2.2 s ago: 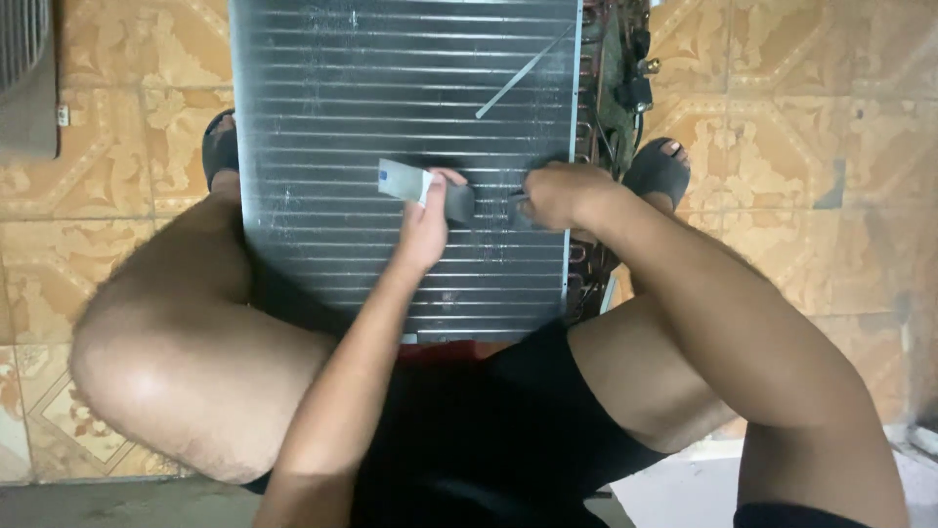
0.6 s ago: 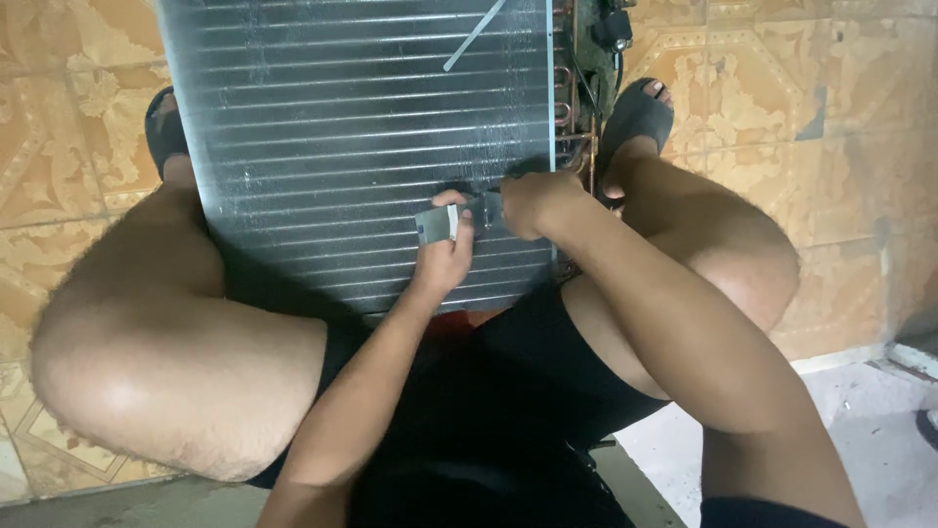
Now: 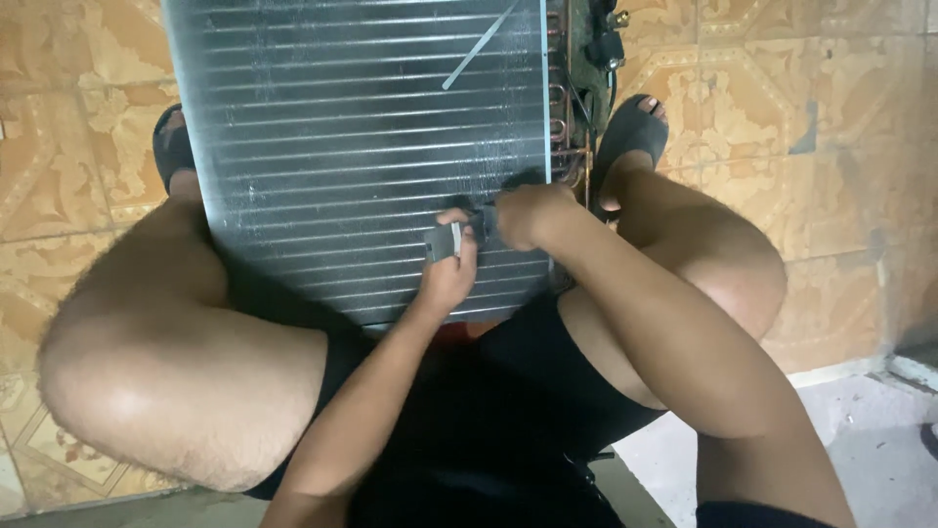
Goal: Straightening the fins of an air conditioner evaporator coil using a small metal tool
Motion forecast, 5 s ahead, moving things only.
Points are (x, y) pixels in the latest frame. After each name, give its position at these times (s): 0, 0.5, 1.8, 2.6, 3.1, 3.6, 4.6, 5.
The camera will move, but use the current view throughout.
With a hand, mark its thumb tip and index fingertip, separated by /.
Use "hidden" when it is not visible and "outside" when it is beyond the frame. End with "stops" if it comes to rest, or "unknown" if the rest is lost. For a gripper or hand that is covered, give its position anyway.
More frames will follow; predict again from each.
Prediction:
right hand: (516, 231)/(525, 240) (512, 225)/(524, 237) (503, 227)/(518, 239) (503, 232)/(514, 246) (495, 228)/(500, 242) (516, 230)/(527, 244) (519, 237)/(525, 249) (508, 235)/(518, 248)

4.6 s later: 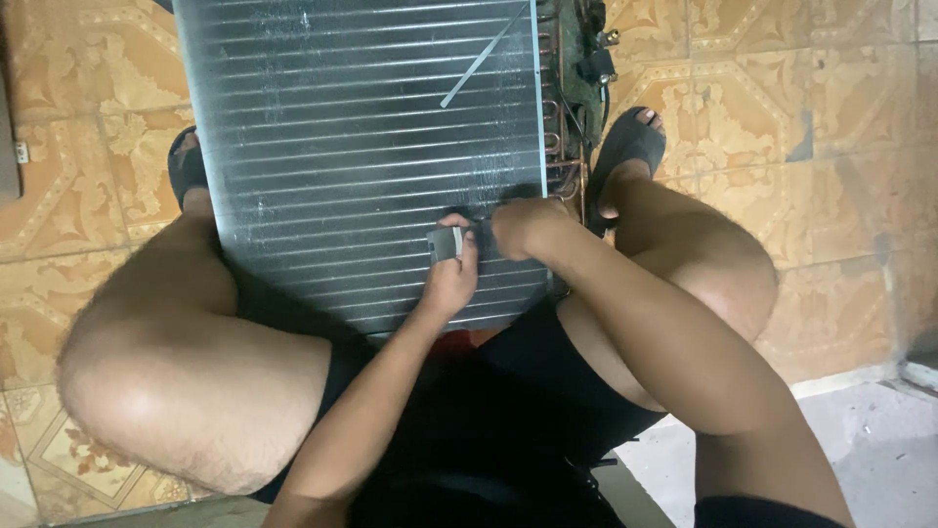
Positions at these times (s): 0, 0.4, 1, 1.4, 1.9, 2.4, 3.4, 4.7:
flat metal scraper with white band: (450, 243) (449, 242) (450, 241) (447, 243) (444, 238) (442, 230) (443, 221) (441, 214)
small dark metal blade: (487, 235) (486, 234) (481, 233) (483, 225) (486, 215) (485, 212) (493, 204) (484, 200)
left hand: (465, 235)/(470, 230) (468, 229)/(473, 223) (469, 232)/(471, 225) (466, 234)/(470, 229) (462, 226)/(466, 221) (460, 218)/(465, 213) (463, 215)/(466, 210) (462, 203)/(467, 198)
right hand: (515, 245)/(522, 256) (505, 243)/(515, 255) (503, 237)/(509, 247) (517, 229)/(519, 234) (503, 220)/(512, 229) (502, 214)/(513, 222) (507, 204)/(512, 215) (503, 192)/(508, 202)

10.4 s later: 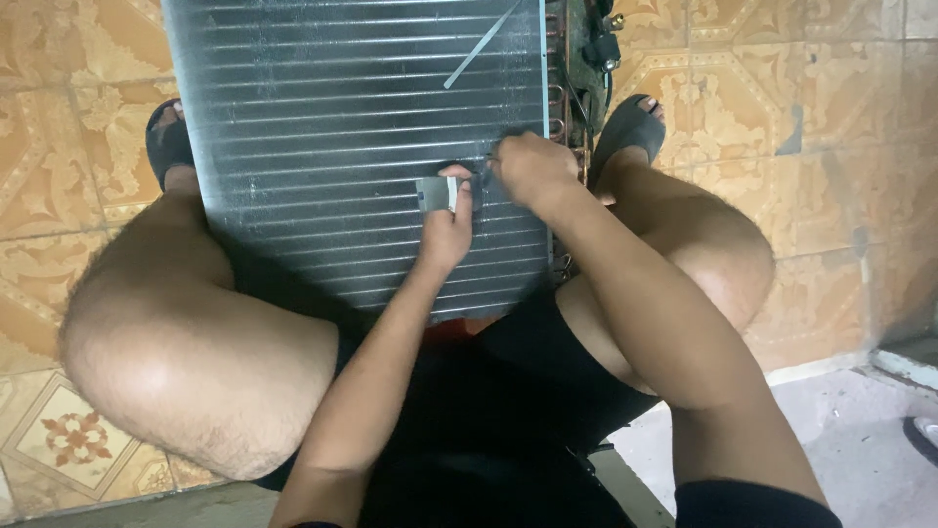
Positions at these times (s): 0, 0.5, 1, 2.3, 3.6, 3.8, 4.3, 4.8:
flat metal scraper with white band: (444, 194) (442, 194) (441, 195) (442, 194) (440, 185) (443, 180) (430, 177) (435, 161)
left hand: (461, 179)/(469, 172) (459, 179)/(468, 172) (462, 181)/(469, 174) (463, 183)/(468, 177) (458, 172)/(465, 166) (461, 167)/(467, 161) (451, 166)/(457, 160) (458, 151)/(464, 144)
right hand: (496, 160)/(511, 176) (498, 158)/(509, 175) (498, 158)/(511, 175) (495, 168)/(507, 181) (512, 164)/(512, 170) (509, 163)/(513, 172) (515, 149)/(517, 163) (511, 152)/(519, 166)

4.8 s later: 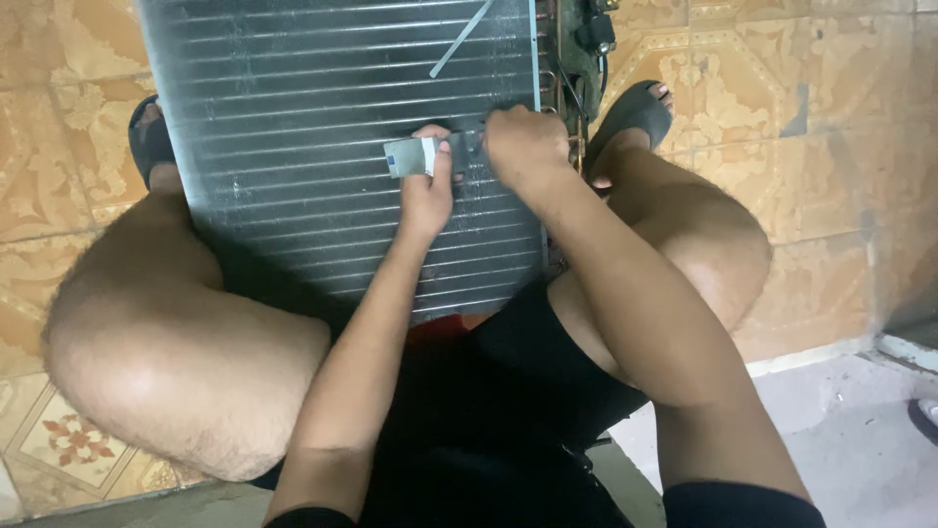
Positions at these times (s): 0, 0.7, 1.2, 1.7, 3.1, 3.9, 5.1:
left hand: (445, 144)/(451, 137) (437, 141)/(443, 133) (441, 132)/(445, 125) stops
right hand: (501, 144)/(509, 159) (503, 129)/(499, 139) (500, 131)/(499, 141) (502, 138)/(499, 148) (500, 137)/(503, 151) (497, 127)/(496, 140) (511, 123)/(508, 140)

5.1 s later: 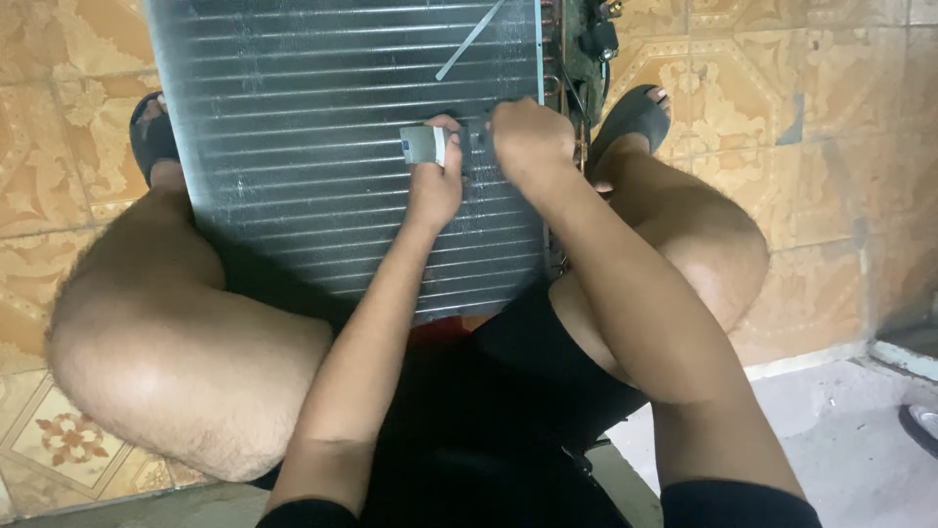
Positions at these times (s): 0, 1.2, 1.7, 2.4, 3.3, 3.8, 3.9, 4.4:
right hand: (516, 125)/(513, 142) (509, 131)/(509, 147) (511, 129)/(509, 143) (506, 132)/(502, 147) (498, 132)/(507, 142) (507, 132)/(510, 144) (508, 138)/(507, 152) (513, 131)/(509, 143)

